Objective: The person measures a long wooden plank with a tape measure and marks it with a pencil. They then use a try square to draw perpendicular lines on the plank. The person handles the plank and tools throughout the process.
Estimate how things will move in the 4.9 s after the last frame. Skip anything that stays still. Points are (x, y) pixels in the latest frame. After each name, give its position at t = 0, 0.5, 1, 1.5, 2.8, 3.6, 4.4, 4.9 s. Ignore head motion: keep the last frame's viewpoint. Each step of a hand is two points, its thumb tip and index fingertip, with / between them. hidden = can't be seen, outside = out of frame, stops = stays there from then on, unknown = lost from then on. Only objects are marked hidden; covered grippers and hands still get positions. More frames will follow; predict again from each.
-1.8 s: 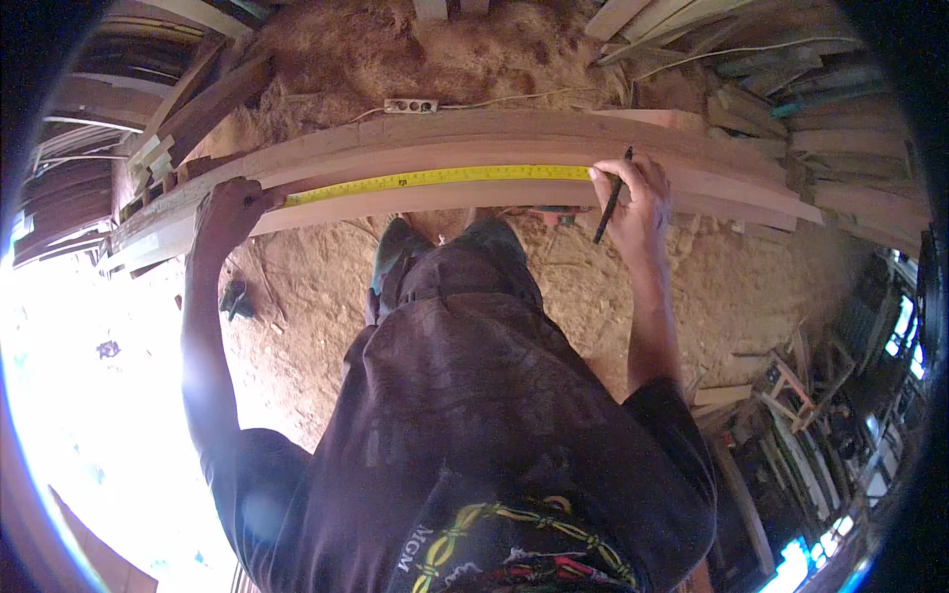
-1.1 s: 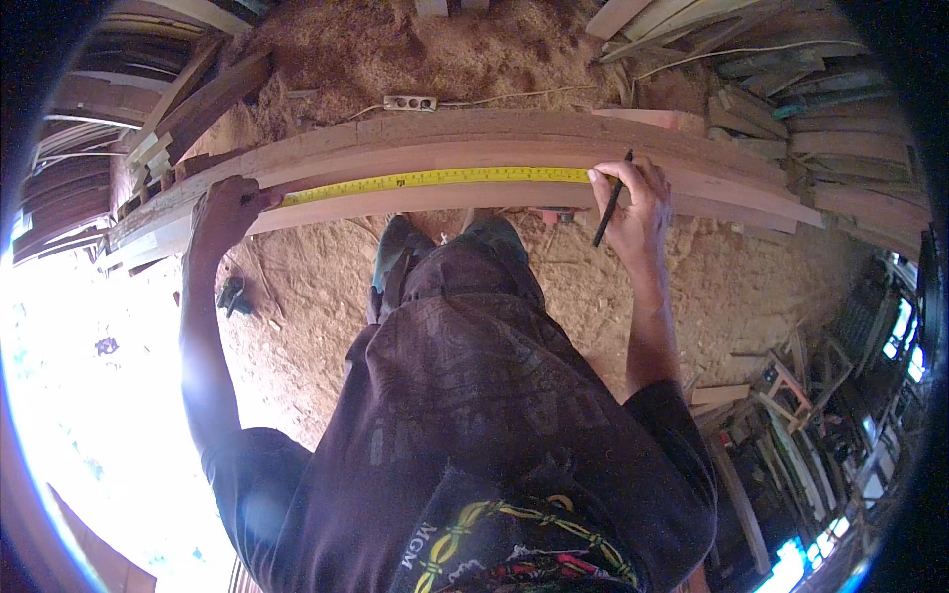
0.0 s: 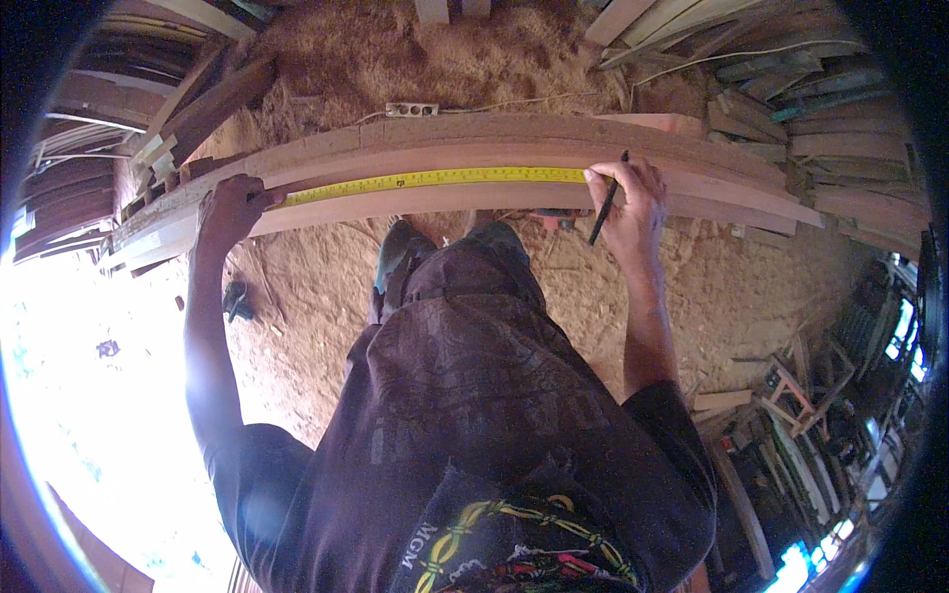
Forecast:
tape measure with yellow blade: (423, 178) (423, 177) (422, 175) (421, 175) (421, 173) (424, 193) stops
dark pencil: (608, 200) (608, 199) (607, 197) (609, 196) (609, 194) (619, 197) (560, 145) (557, 145)
right hand: (592, 175)/(601, 169) (592, 173)/(601, 170) (592, 173)/(601, 168) (592, 172)/(600, 167) (589, 170)/(600, 166) (597, 168)/(599, 157) (509, 157)/(511, 154) (508, 159)/(510, 156)

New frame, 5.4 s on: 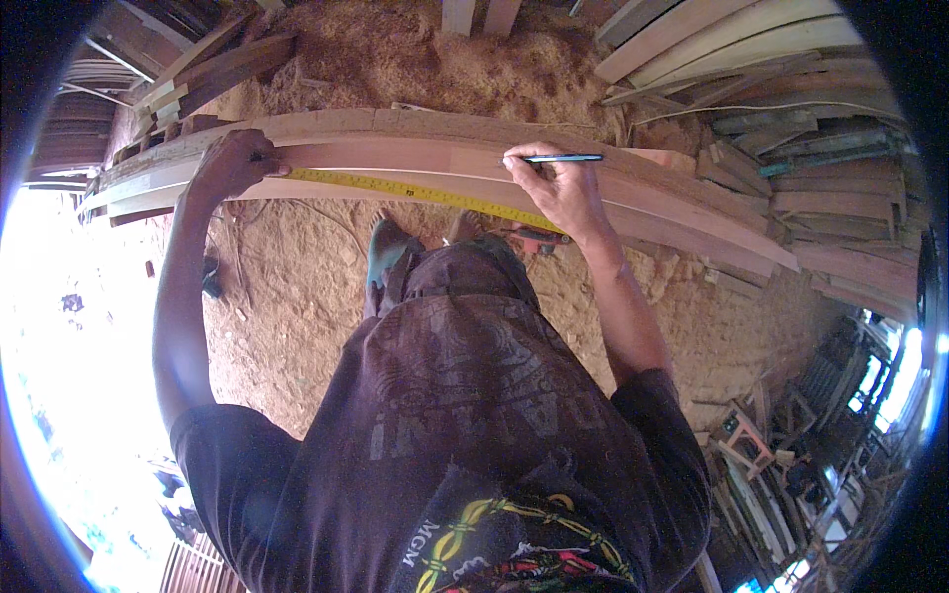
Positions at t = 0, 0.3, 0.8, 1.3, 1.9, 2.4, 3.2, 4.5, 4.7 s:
tape measure with yellow blade: (415, 191) (415, 189) (422, 179) (433, 174) (437, 169) (437, 167) (472, 172) (496, 173) (494, 173)
dark pencil: (559, 157) (557, 158) (609, 199) (643, 230) (647, 223) (639, 222) (667, 228) (677, 234) (677, 234)
left hand: (281, 171)/(267, 161) (283, 172)/(266, 166) (284, 166)/(263, 161) (277, 169)/(258, 166) (281, 165)/(258, 169) (288, 157)/(259, 165) (320, 159)/(292, 159) (352, 154)/(312, 160) (351, 153)/(312, 159)
right hand: (510, 162)/(511, 159) (507, 164)/(509, 160) (571, 170)/(565, 159) (611, 211)/(622, 201) (616, 204)/(626, 192) (610, 198)/(621, 198) (640, 201)/(653, 204) (653, 205)/(666, 209) (652, 204)/(666, 207)

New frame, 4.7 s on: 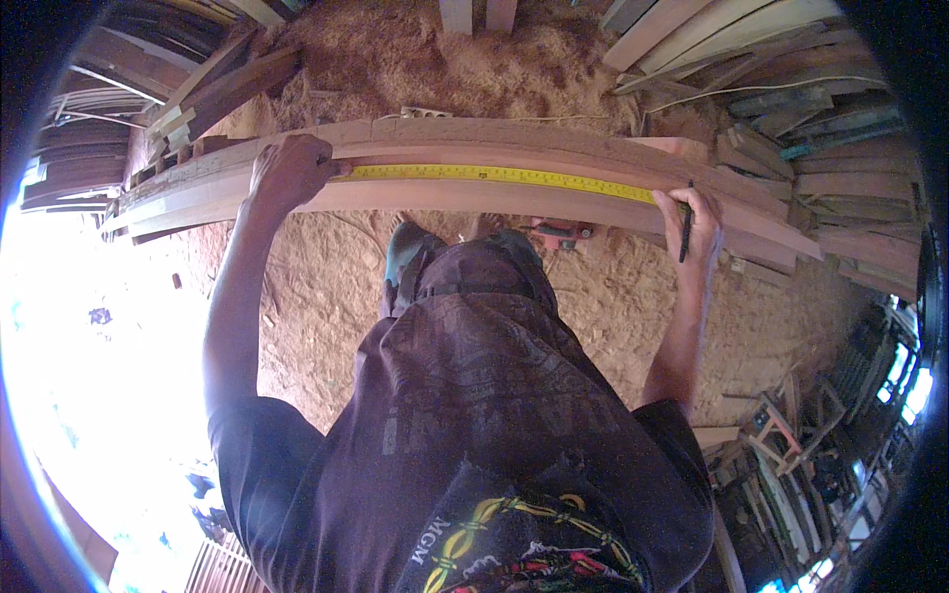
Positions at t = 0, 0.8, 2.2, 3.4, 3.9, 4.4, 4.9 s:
dark pencil: (687, 224) (686, 223) (683, 221) (621, 167) stops
right hand: (659, 194)/(674, 197) (657, 194)/(673, 196) (655, 193)/(669, 193) (575, 167)/(574, 162) (571, 165)/(570, 159) stops

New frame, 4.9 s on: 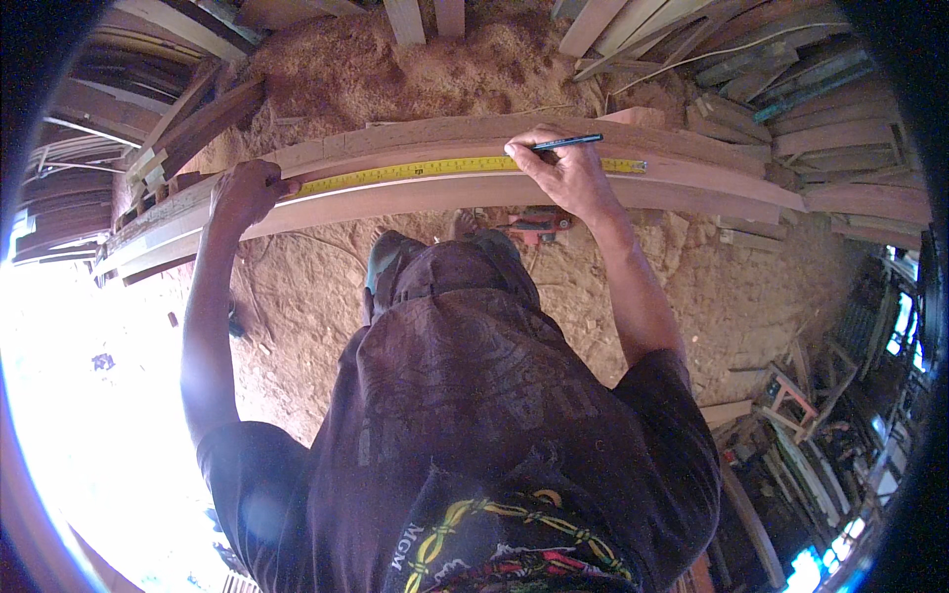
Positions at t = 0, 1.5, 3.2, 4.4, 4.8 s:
tape measure with yellow blade: (437, 166) (438, 168) (446, 183) (238, 212) (241, 214)
dark pencil: (560, 142) (554, 140) (602, 170) (364, 204) (366, 207)
left hand: (295, 187)/(273, 193) (297, 185)/(273, 193) (304, 205)/(283, 209) (177, 231)/(171, 232) (177, 233)/(170, 233)
right hand: (510, 153)/(512, 146) (505, 152)/(507, 145) (557, 144)/(554, 134) (336, 183)/(348, 179) (341, 184)/(351, 179)

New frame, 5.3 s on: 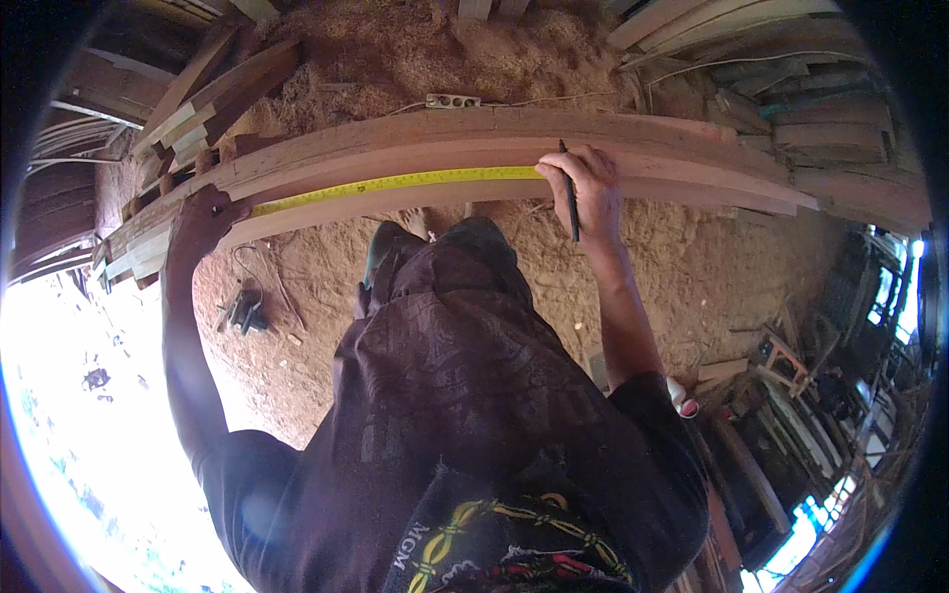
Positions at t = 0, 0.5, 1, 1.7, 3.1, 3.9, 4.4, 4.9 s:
dark pencil: (569, 191) (553, 187) (553, 186) (553, 187) (553, 187) (485, 137) stops
right hand: (541, 166)/(548, 162) (526, 164)/(532, 159) (523, 162)/(532, 157) (523, 162)/(531, 158) (522, 152)/(518, 137) (438, 153)/(440, 155) stops

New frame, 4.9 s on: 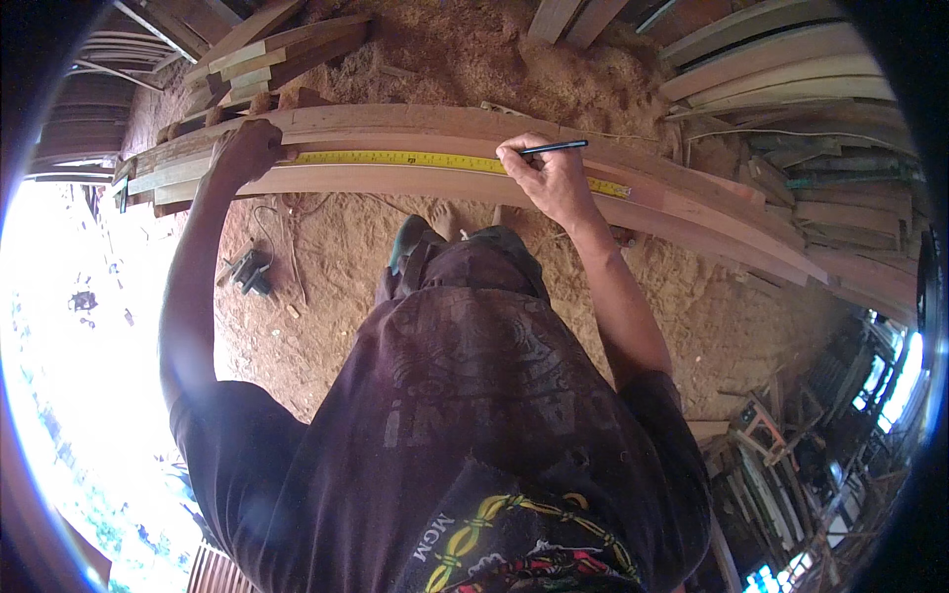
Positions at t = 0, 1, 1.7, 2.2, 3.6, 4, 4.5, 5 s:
tape measure with yellow blade: (430, 160) (430, 159) (430, 159) (431, 158) (356, 330) (337, 328) (159, 217) (144, 174)
dark pencil: (547, 147) (558, 148) (555, 148) (556, 148) hidden (485, 220) (344, 134) (358, 143)
left hand: (293, 156)/(268, 156) (293, 154)/(269, 154) (291, 151)/(267, 152) (291, 153)/(267, 154) (353, 293)/(366, 304) (332, 303)/(342, 302) (138, 229)/(152, 206) (146, 166)/(143, 167)
right hand: (501, 153)/(501, 154) (510, 152)/(509, 154) (510, 154)/(508, 155) (510, 155)/(509, 153) (497, 262)/(488, 249) (453, 182)/(445, 171) (318, 109)/(333, 103) (340, 113)/(357, 115)

